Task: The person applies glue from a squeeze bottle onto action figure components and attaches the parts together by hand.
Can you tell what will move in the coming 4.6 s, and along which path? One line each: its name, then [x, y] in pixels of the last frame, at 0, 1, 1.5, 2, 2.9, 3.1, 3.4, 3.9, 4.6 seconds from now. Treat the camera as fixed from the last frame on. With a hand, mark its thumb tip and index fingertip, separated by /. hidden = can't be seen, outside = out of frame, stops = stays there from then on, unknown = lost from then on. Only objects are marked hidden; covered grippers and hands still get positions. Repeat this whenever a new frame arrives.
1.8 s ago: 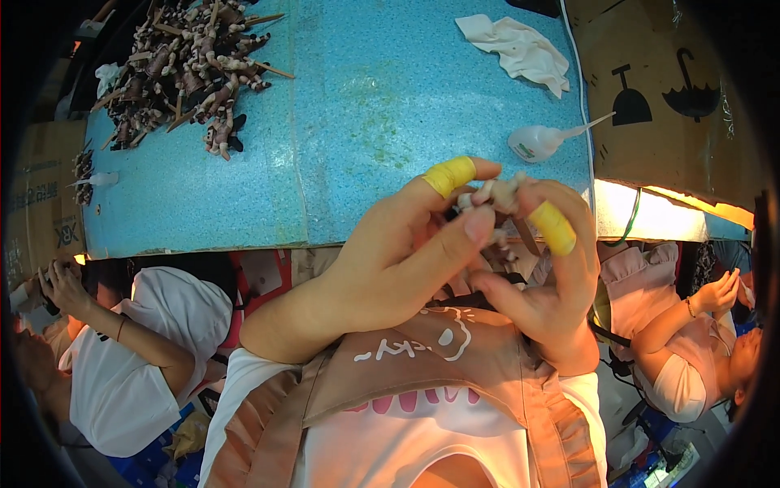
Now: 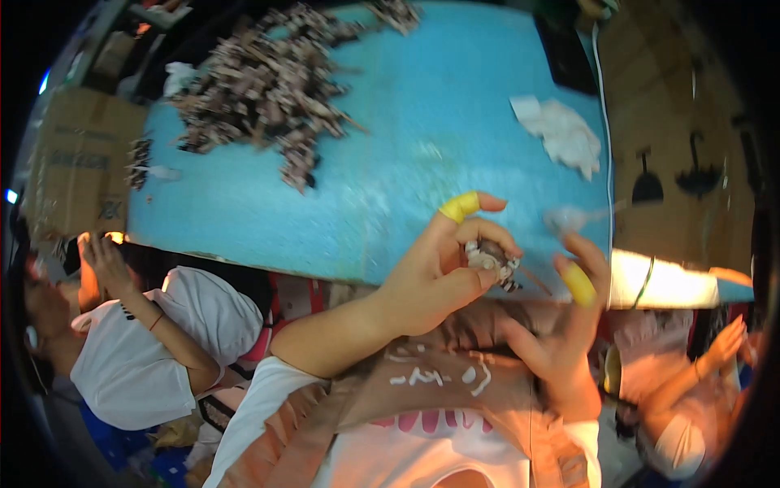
brown action figure with sword: [490, 259] [442, 61] [442, 81] stops
brown action figure with sword: [396, 15] [484, 133] [525, 219] [538, 273] [501, 262] stops
translucent glue squeeze bottle: [565, 220] [575, 228] [582, 273] [602, 305] [561, 389] [561, 385] [562, 381] [571, 380] [577, 378]
left hand: [494, 276]/[497, 200] [424, 73]/[445, 45] [520, 229]/[508, 157] [533, 292]/[526, 224] [519, 285]/[517, 244] [517, 286]/[520, 248] [522, 286]/[522, 245] [515, 286]/[516, 241] [518, 287]/[514, 238]
right hand: [513, 310]/[551, 261] [550, 241]/[546, 214] [564, 283]/[591, 233] [586, 321]/[615, 267] [544, 411]/[575, 407] [543, 410]/[577, 405] [555, 428]/[565, 402] [559, 409]/[582, 399] [572, 417]/[583, 398]

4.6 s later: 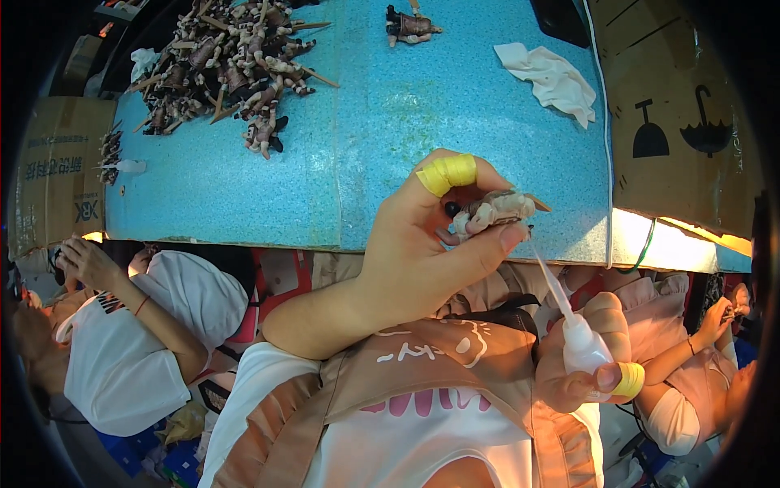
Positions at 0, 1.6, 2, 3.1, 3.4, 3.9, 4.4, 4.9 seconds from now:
brown action figure with sword: [490, 212] [432, 159] [449, 167] [459, 215] [531, 253] [506, 256] [505, 254] [511, 265]
translucent glue squeeze bottle: [585, 348] [551, 161] stops
left hand: [510, 242]/[502, 184] [424, 156]/[421, 116] [449, 164]/[444, 135] [455, 225]/[458, 179] [527, 270]/[545, 222] [501, 282]/[515, 234] [499, 272]/[515, 230] [500, 289]/[522, 241]
right hand: [579, 392]/[591, 370] [653, 101]/[656, 90] [660, 102]/[660, 83] [673, 183]/[684, 177] [562, 277]/[599, 269] [536, 283]/[560, 266] [529, 277]/[550, 272] [530, 284]/[546, 265]

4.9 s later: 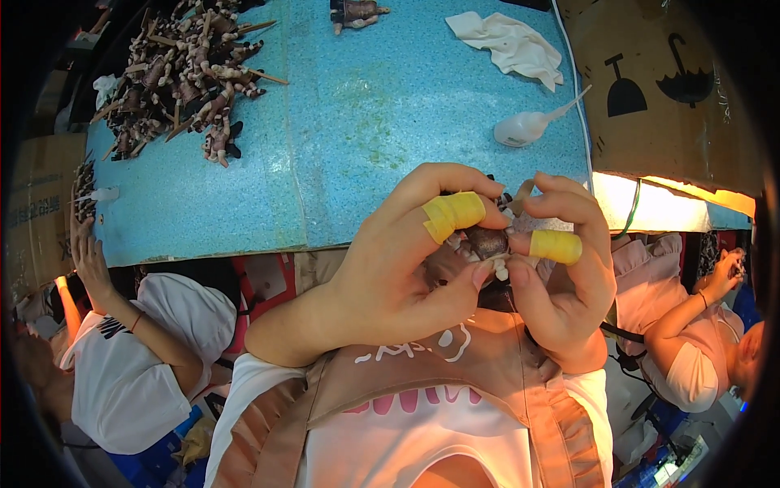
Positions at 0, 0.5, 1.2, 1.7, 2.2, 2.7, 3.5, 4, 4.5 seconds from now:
brown action figure with sword: [485, 244] [478, 238] [494, 251] [492, 260] [487, 260] [478, 239] [460, 235] [444, 231] [427, 230]
small beige figure hair piece: hidden hidden [499, 214] [495, 222] [490, 222] [493, 240] [462, 250] [442, 258] [408, 235]
crumpled white tissue: [512, 44] [512, 44] [512, 44] [512, 44] [512, 44] [512, 44] [512, 44] [512, 44] [527, 49]
left hand: [475, 271]/[493, 217] [471, 259]/[489, 213] [484, 299]/[488, 193] [495, 312]/[486, 204] [492, 319]/[483, 204] [481, 289]/[492, 173] [474, 267]/[474, 163] [465, 278]/[449, 146] [414, 262]/[426, 123]
right hand: [509, 262]/[523, 240] [500, 251]/[518, 226] [480, 300]/[509, 201] [482, 309]/[518, 209] [475, 317]/[506, 210] [481, 279]/[507, 203] [473, 260]/[484, 226] [547, 239]/[576, 189] [558, 97]/[543, 76]

